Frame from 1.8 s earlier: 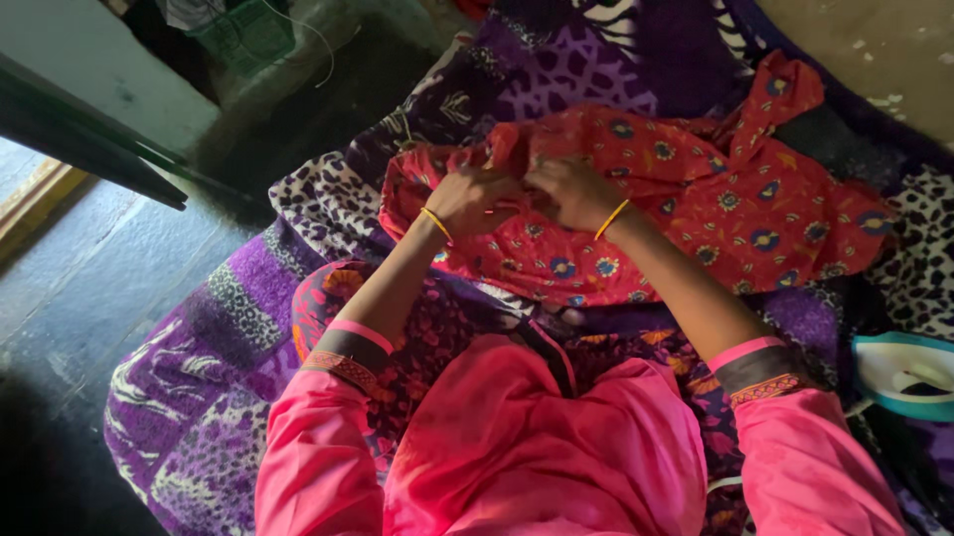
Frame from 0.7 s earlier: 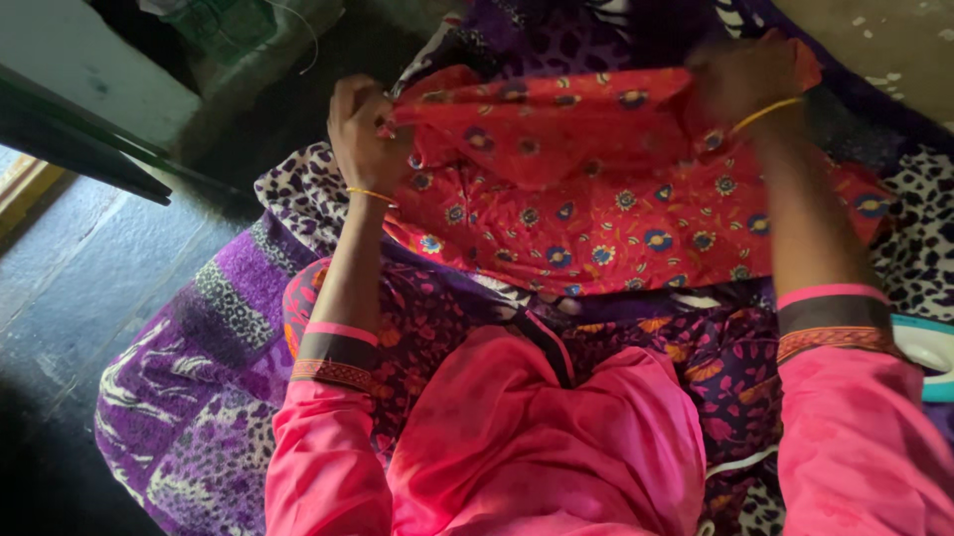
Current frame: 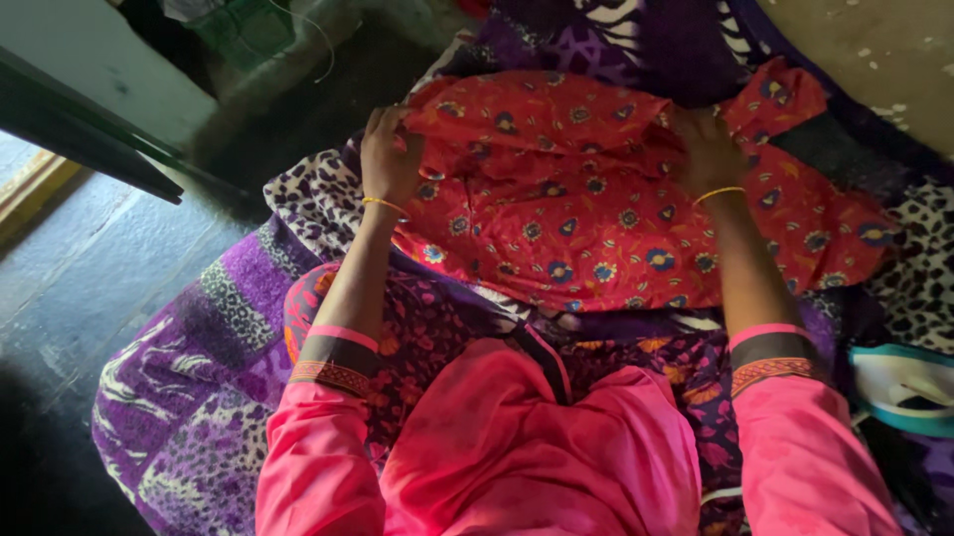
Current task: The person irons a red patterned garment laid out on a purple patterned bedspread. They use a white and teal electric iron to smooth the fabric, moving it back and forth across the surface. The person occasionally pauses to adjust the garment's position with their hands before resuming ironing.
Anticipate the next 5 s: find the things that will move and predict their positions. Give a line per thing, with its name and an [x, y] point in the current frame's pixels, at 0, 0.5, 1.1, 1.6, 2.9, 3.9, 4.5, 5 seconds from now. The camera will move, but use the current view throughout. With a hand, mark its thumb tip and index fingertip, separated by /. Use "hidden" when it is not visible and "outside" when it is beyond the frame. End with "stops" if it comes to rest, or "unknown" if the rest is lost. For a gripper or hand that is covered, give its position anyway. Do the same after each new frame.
red patterned garment: [626, 191] [624, 183] [654, 184] [654, 217] [649, 192] [658, 211] [663, 217] [665, 200]
left hand: [412, 134]/[410, 110] [407, 121]/[406, 102] [402, 129]/[403, 113] [479, 197]/[481, 186] [418, 80]/[417, 72] [458, 256]/[490, 208] [432, 267]/[432, 261] [502, 255]/[530, 221]
right hand: [674, 167]/[676, 114] [756, 92]/[757, 92] [940, 74]/[939, 69] [945, 111]/[944, 108] outside [922, 265]/[933, 271] [891, 282]/[913, 285] [630, 224]/[631, 213]

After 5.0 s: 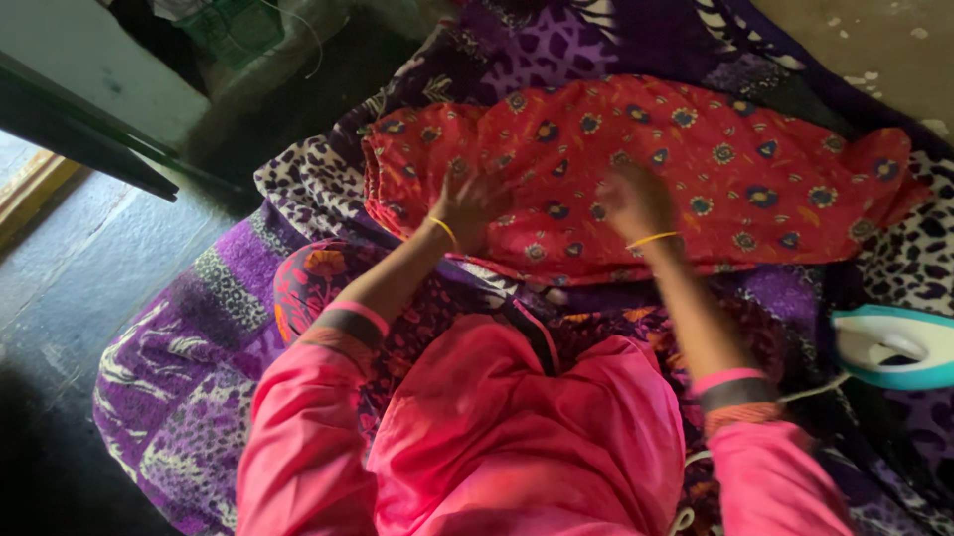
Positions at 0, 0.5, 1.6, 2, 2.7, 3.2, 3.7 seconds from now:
red patterned garment: [641, 167] [644, 176] [642, 182] [636, 185] stops
left hand: [490, 232]/[514, 196] [487, 234]/[515, 206] [532, 282]/[550, 257] [531, 275]/[540, 258] [534, 266]/[532, 256] [524, 294]/[525, 288] [520, 292]/[529, 276]
right hand: [609, 192]/[610, 182] [568, 195]/[590, 155] [587, 280]/[593, 250] [591, 276]/[594, 257] [590, 286]/[592, 278] [587, 305]/[590, 286] [583, 301]/[587, 279]

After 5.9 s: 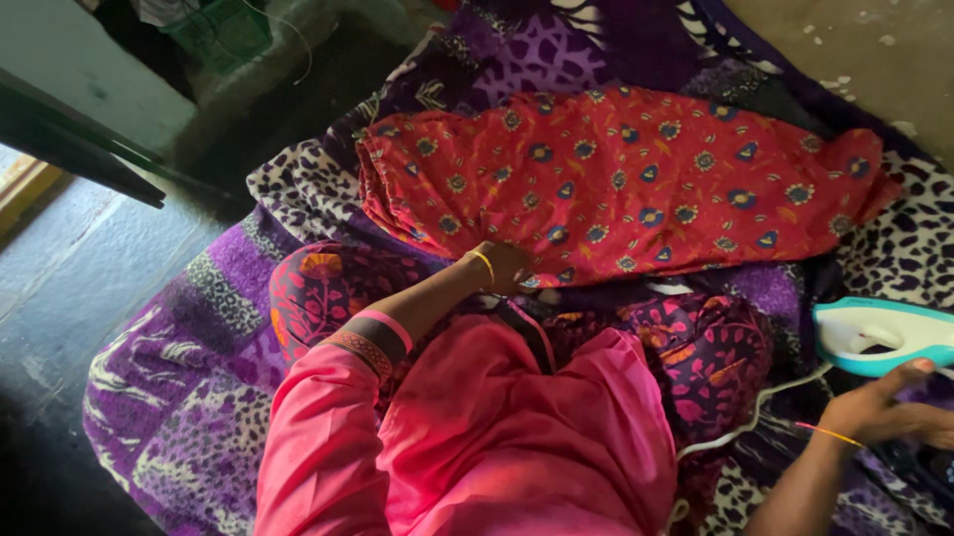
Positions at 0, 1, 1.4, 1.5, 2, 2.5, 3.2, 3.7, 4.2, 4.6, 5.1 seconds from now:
red patterned garment: [626, 186] [629, 193] [618, 194] [615, 193] [628, 170] stops
white and teal electric iron: [885, 337] [921, 298] [819, 205] [742, 193] [582, 215] [574, 211] [575, 205] [583, 189] [579, 184] [582, 208] [585, 199]
left hand: [523, 285]/[516, 280] [530, 281]/[515, 280] [531, 282]/[531, 272] [530, 287]/[523, 276] [527, 279]/[517, 276] [499, 216]/[496, 178] [477, 220]/[486, 176] [482, 225]/[491, 195] [477, 228]/[489, 199] [472, 229]/[489, 193] [476, 245]/[490, 201]
right hand: [905, 370]/outside [924, 287]/[931, 308] [819, 198]/[826, 220] [743, 180]/[747, 197] [571, 195]/[603, 188] [558, 185]/[585, 182] [564, 178]/[593, 175] [575, 161]/[604, 155] [571, 156]/[599, 140] [576, 182]/[604, 174] [577, 169]/[609, 166]

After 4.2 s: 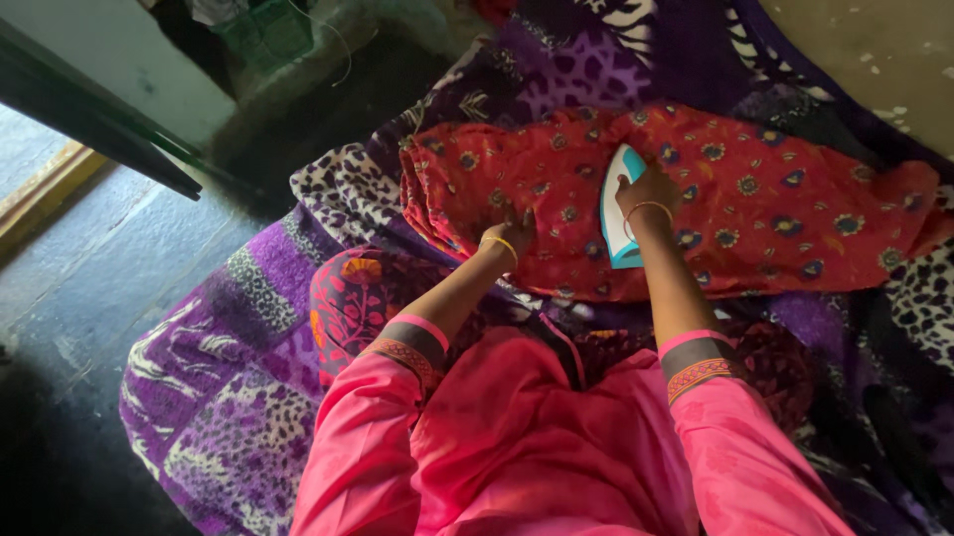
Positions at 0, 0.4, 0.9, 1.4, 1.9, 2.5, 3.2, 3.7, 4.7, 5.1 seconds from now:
white and teal electric iron: [626, 207] [629, 233] [632, 224] [625, 205] [635, 241] [632, 203] [628, 210] [632, 231] [625, 210] [629, 229]
left hand: [514, 242]/[528, 214] [509, 243]/[529, 207] [511, 260]/[530, 215] [506, 266]/[530, 218] [508, 268]/[534, 215] [512, 263]/[531, 214] [506, 266]/[533, 211] [511, 250]/[532, 207] [516, 244]/[532, 214] [517, 236]/[534, 203]
right hand: [621, 179]/[652, 164] [624, 206]/[654, 200] [627, 193]/[661, 192] [620, 175]/[650, 175] [632, 213]/[663, 210] [626, 174]/[660, 171] [623, 180]/[653, 175] [626, 202]/[659, 200] [618, 181]/[649, 170] [622, 200]/[658, 191]

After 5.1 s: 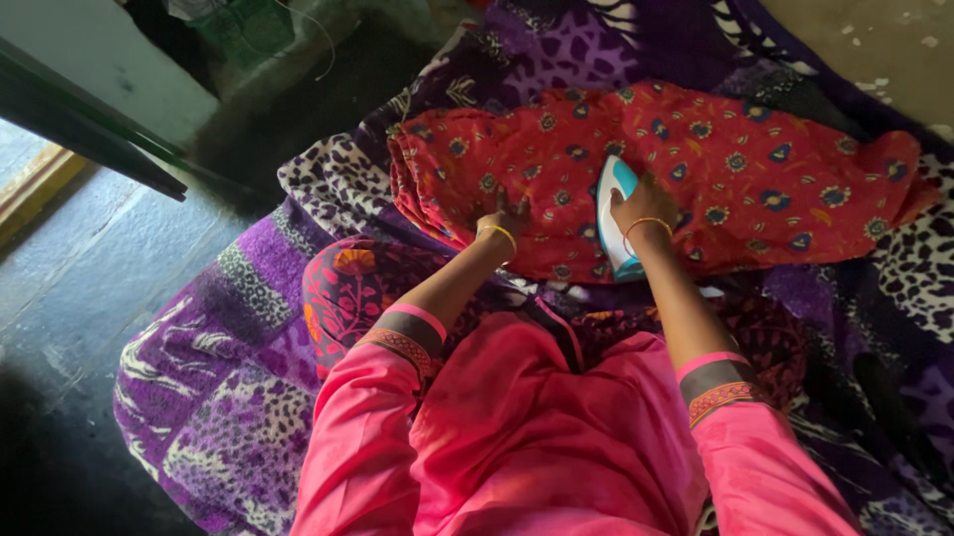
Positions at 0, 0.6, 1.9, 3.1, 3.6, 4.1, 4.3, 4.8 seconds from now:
white and teal electric iron: [620, 219] [612, 177] [615, 221] [617, 213] [619, 201] [616, 169] [620, 177] [624, 216]
right hand: [613, 191]/[648, 180] [603, 149]/[630, 141] [608, 194]/[645, 181] [609, 186]/[643, 178] [611, 174]/[642, 164] [609, 140]/[637, 135] [613, 149]/[644, 143] [616, 191]/[657, 175]

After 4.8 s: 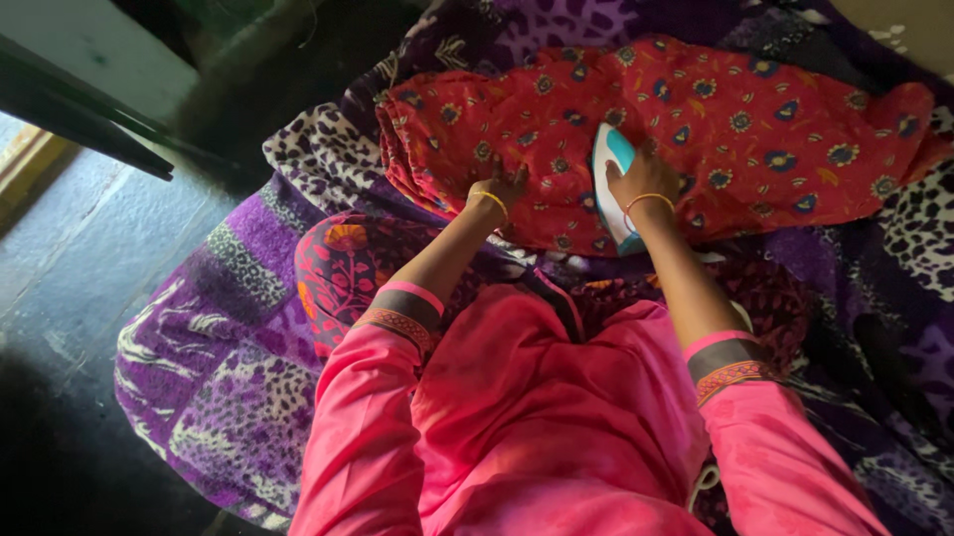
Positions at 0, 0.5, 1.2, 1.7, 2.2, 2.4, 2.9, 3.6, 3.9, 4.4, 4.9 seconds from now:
white and teal electric iron: [617, 191] [691, 177] [709, 141] [709, 142] [708, 185] [706, 185] [715, 157] [714, 140] [716, 167] [724, 189] [734, 160]
left hand: [502, 216]/[522, 166] [506, 219]/[526, 168] [512, 214]/[526, 169] [512, 205]/[526, 167] [507, 210]/[526, 171] [509, 214]/[526, 170] [513, 207]/[527, 168] [508, 219]/[524, 172] [502, 233]/[527, 174] [511, 229]/[527, 176] [515, 234]/[528, 183]
right hand: [609, 165]/[650, 146] [685, 155]/[722, 151] [708, 110]/[743, 116] [709, 109]/[749, 109] [708, 152]/[745, 155] [707, 153]/[745, 160] [722, 123]/[756, 136] [716, 109]/[752, 116] [715, 142]/[752, 128] [726, 158]/[770, 160] [738, 125]/[791, 117]

